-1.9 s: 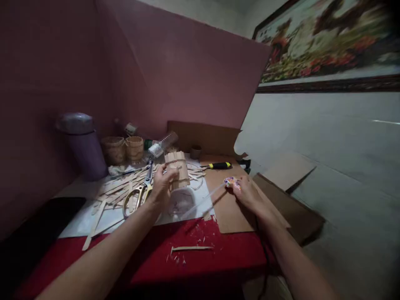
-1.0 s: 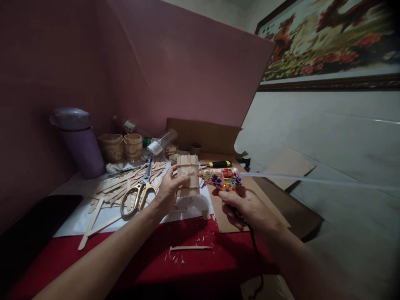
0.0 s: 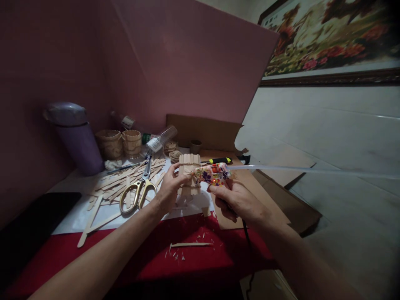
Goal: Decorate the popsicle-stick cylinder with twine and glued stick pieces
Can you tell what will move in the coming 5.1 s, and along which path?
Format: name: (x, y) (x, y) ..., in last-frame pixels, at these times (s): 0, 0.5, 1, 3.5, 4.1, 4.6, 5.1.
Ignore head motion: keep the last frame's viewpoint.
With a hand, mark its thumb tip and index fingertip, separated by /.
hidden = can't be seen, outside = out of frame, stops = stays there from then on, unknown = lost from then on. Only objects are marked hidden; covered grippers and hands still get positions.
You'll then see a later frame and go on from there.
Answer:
popsicle-stick cylinder: (189, 172) (189, 173) (189, 173) (181, 167) (174, 166) (175, 166) (178, 168)
floral hot glue gun: (216, 176) (216, 176) (217, 176) hidden (237, 186) stops
small cut stick piece: hidden hidden hidden hidden hidden (201, 180) (201, 169)
left hand: (192, 175)/(187, 163) (191, 176)/(186, 163) (190, 176)/(185, 162) (182, 169)/(178, 161) (176, 166)/(171, 160) (177, 167)/(171, 160) (180, 168)/(176, 163)

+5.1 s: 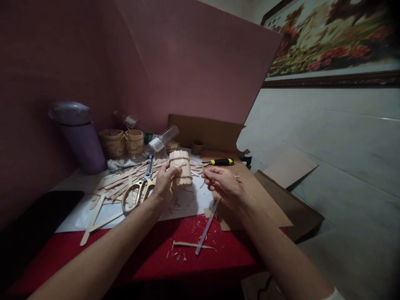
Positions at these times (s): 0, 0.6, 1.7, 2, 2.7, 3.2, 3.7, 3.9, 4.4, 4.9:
popsicle-stick cylinder: (181, 167) (188, 171) stops
small cut stick piece: (204, 169) (191, 173) (193, 175) (193, 176) (192, 173) stops
left hand: (182, 168)/(179, 163) (187, 174)/(184, 163) (189, 174)/(187, 163) (192, 174)/(187, 163) (188, 175)/(187, 163) (189, 176)/(186, 163) (190, 177)/(187, 162) (190, 177)/(187, 162) (192, 178)/(187, 163) (190, 175)/(187, 162)
right hand: (202, 171)/(204, 175) (194, 175)/(200, 183) (194, 176)/(201, 184) (193, 175)/(201, 183) (202, 183)/(193, 172) (200, 183)/(193, 173) (198, 184)/(194, 174) (198, 184)/(194, 174) (197, 184)/(193, 175) (208, 182)/(199, 170)

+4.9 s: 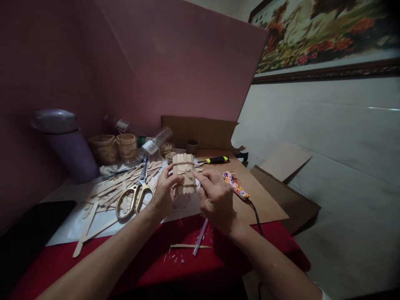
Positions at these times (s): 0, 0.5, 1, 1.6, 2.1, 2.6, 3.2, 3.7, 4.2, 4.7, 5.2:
popsicle-stick cylinder: (184, 173) (184, 173) (184, 173) (185, 172) (176, 169) (177, 170) (187, 172) (184, 177) stops
left hand: (183, 176)/(180, 164) (184, 178)/(181, 164) (184, 177)/(181, 164) (185, 178)/(181, 164) (177, 172)/(173, 161) (181, 173)/(176, 163) (169, 164)/(165, 164) (159, 161)/(163, 168) (141, 161)/(134, 164) (157, 177)/(157, 178) (157, 177)/(154, 180)
right hand: (201, 182)/(192, 171) (199, 183)/(190, 171) (200, 185)/(190, 172) (193, 185)/(186, 171) (207, 169)/(205, 164) (195, 168)/(195, 172) (184, 182)/(193, 169) (180, 186)/(191, 174) (200, 171)/(202, 178) (210, 171)/(207, 181) (206, 171)/(203, 182)

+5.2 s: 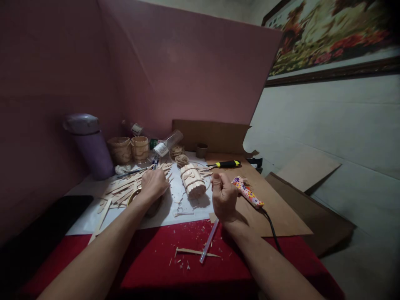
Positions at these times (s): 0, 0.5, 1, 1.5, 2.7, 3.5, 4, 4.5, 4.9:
gold-handled scissors: (148, 193) (148, 193) (148, 193) (148, 193) (148, 193) (149, 186) (170, 164) (261, 157) (269, 155)
short wooden stick sliver: hidden (168, 167) (171, 169) (177, 179) (179, 182) (179, 182) hidden hidden hidden
left hand: (167, 177)/(163, 181) (167, 171)/(167, 169) (171, 178)/(171, 177) (173, 183)/(176, 184) (164, 171)/(166, 170) (154, 175)/(148, 176) (171, 154)/(169, 154) (204, 154)/(206, 156) (208, 168)/(211, 166)
right hand: (215, 174)/(212, 185) (212, 174)/(213, 180) (197, 184)/(198, 179) (201, 185)/(200, 183) (201, 181)/(203, 179) (192, 187)/(194, 180) (183, 201)/(178, 195) (233, 166)/(238, 167) (239, 165)/(245, 172)

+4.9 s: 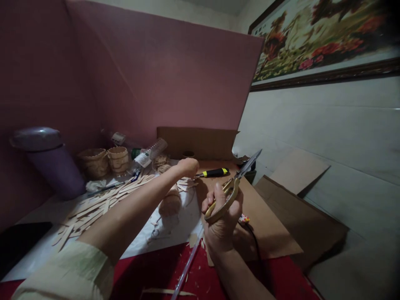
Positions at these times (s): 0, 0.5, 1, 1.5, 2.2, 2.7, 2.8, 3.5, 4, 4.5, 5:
gold-handled scissors: (233, 185) (231, 186) (187, 197) (136, 234) (130, 232) (129, 232) (130, 231) (130, 229) stops
wooden popsicle stick: hidden (195, 168) (169, 181) (134, 213) (137, 219) (132, 224) (132, 224) (130, 222) (128, 222) (127, 223) (131, 217)
left hand: (193, 180)/(196, 177) (198, 169)/(198, 167) (172, 171)/(169, 173) (140, 186)/(136, 192) (142, 189)/(137, 201) (142, 190)/(138, 202) (142, 190)/(137, 202) (142, 190)/(138, 201) (142, 190)/(138, 202) (140, 189)/(136, 202) (132, 186)/(134, 193)
right hand: (216, 183)/(224, 189) (217, 183)/(223, 187) (199, 195)/(189, 197) (161, 224)/(155, 226) (153, 234)/(151, 227) (150, 236)/(147, 229) (152, 236)/(148, 229) (146, 235)/(147, 231) (134, 233)/(147, 230) (130, 238)/(148, 233) (132, 233)/(149, 231)

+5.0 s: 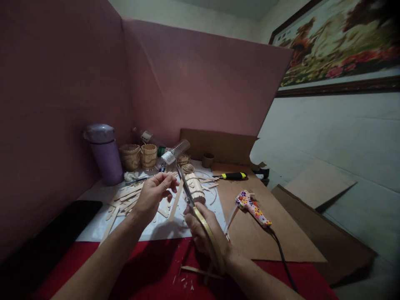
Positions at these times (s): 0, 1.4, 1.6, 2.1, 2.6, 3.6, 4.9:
gold-handled scissors: (193, 207) (176, 206) (173, 206) (177, 208) (200, 195) (207, 192) (204, 194)
wooden popsicle stick: (176, 202) (157, 211) (155, 212) (150, 210) hidden hidden hidden
left hand: (177, 176)/(175, 183) (167, 198)/(161, 204) (167, 199)/(160, 206) (160, 199)/(154, 205) (161, 188)/(161, 191) (167, 187)/(170, 188) (195, 197)/(193, 194)
right hand: (182, 214)/(187, 216) (169, 194)/(168, 216) (165, 197)/(168, 217) (169, 195)/(171, 215) (203, 184)/(192, 196) (209, 182)/(197, 192) (190, 197)/(193, 199)

